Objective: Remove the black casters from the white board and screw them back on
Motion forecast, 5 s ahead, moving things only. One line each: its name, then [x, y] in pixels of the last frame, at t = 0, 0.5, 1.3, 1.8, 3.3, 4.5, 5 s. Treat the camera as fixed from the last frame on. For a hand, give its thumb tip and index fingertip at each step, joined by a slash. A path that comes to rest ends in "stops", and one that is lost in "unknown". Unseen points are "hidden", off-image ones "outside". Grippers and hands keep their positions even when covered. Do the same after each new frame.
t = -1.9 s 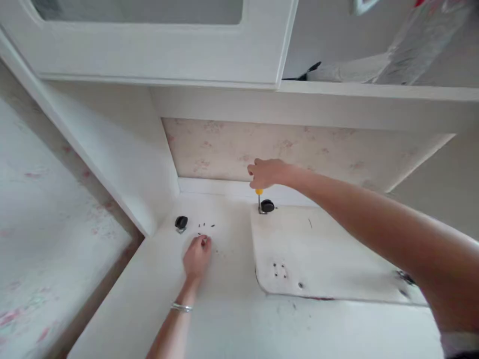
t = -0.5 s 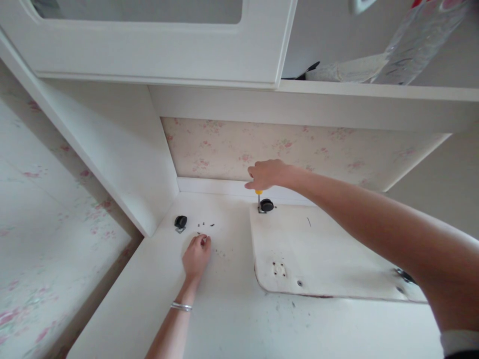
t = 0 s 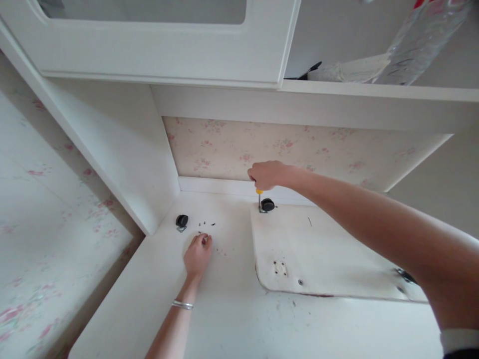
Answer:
yellow and black screwdriver: [260, 191] [261, 185] [346, 217] [320, 208] [303, 196] hidden [280, 186]
left hand: [208, 238]/[208, 236] [208, 240]/[208, 238] [261, 206]/[257, 204] [250, 207]/[246, 205] [252, 234]/[253, 235] [264, 264]/[263, 278] [263, 265]/[258, 283]
right hand: [258, 185]/[254, 182] [270, 179]/[259, 178] [378, 211]/[372, 209] [338, 203]/[336, 202] [315, 188]/[314, 187] unknown

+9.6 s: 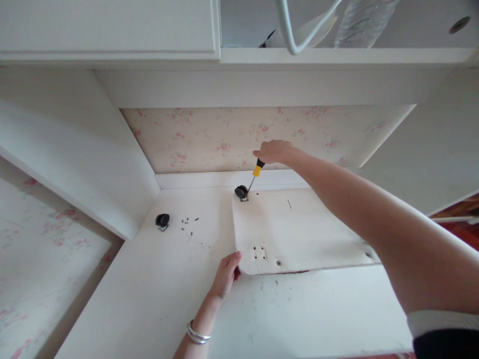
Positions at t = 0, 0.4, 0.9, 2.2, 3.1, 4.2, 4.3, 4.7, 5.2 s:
yellow and black screwdriver: [257, 171] [254, 169] [257, 169] [256, 170] [256, 170] [256, 169] [256, 170] [263, 171] [295, 196]
right hand: [252, 156]/[262, 155] [250, 152]/[260, 150] [254, 154]/[262, 150] [255, 159]/[259, 160] [254, 162]/[255, 156] [251, 159]/[256, 157] [251, 159]/[255, 158] [261, 159]/[261, 159] [272, 184]/[270, 183]

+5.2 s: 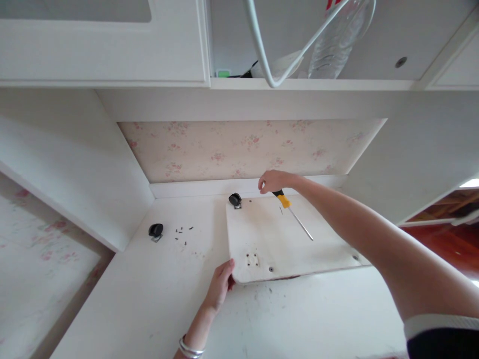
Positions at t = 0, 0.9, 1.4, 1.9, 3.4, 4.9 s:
yellow and black screwdriver: [285, 202] [293, 212] [321, 217] [322, 219] [269, 218] [285, 241]
black caster wheel: [235, 200] [235, 200] [235, 196] [232, 199] [235, 201] [162, 238]
left hand: [234, 260]/[232, 278] [238, 241]/[234, 249] [252, 206]/[251, 205] [252, 204]/[250, 197] [239, 211]/[239, 215] [163, 245]/[163, 248]
right hand: [264, 192]/[262, 191] [274, 187]/[274, 191] [316, 190]/[312, 194] [317, 191]/[312, 195] [277, 225]/[276, 226] [302, 241]/[300, 249]

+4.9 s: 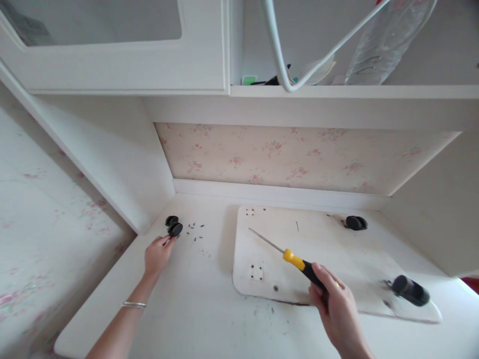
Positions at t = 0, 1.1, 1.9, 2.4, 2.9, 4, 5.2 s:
yellow and black screwdriver: [294, 260] [411, 354] outside [399, 289] [384, 243] [358, 263] [348, 255]
white board: [314, 255] [317, 259] [270, 256] [265, 251] hidden hidden [271, 252]
left hand: [175, 237]/[175, 239] [242, 252]/[246, 256] [196, 251]/[200, 250] [191, 250]/[196, 252] unknown
right hand: [314, 265]/[310, 273] outside outside [456, 278]/[429, 285] [447, 221]/[419, 234] [374, 238]/[361, 251] [346, 231]/[342, 240]

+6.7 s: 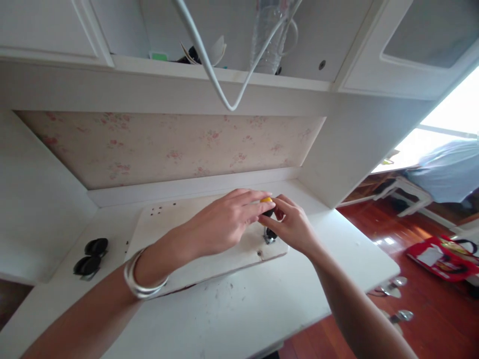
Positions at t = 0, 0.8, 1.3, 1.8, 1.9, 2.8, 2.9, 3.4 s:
yellow and black screwdriver: [267, 210] [274, 221] [270, 218] [268, 216] [271, 216] [266, 212] stops
left hand: [253, 218]/[275, 211] [286, 209]/[281, 198] [283, 206]/[273, 201] [284, 204]/[273, 199] [284, 209]/[280, 202] [276, 202]/[268, 194] [280, 199]/[267, 191] [284, 201]/[267, 196]
right hand: [259, 216]/[266, 214] [312, 233]/[310, 231] [297, 260]/[296, 259] [292, 260]/[292, 252] [293, 261]/[293, 253] [291, 263]/[291, 258] [291, 264]/[291, 258] [290, 265]/[288, 261]

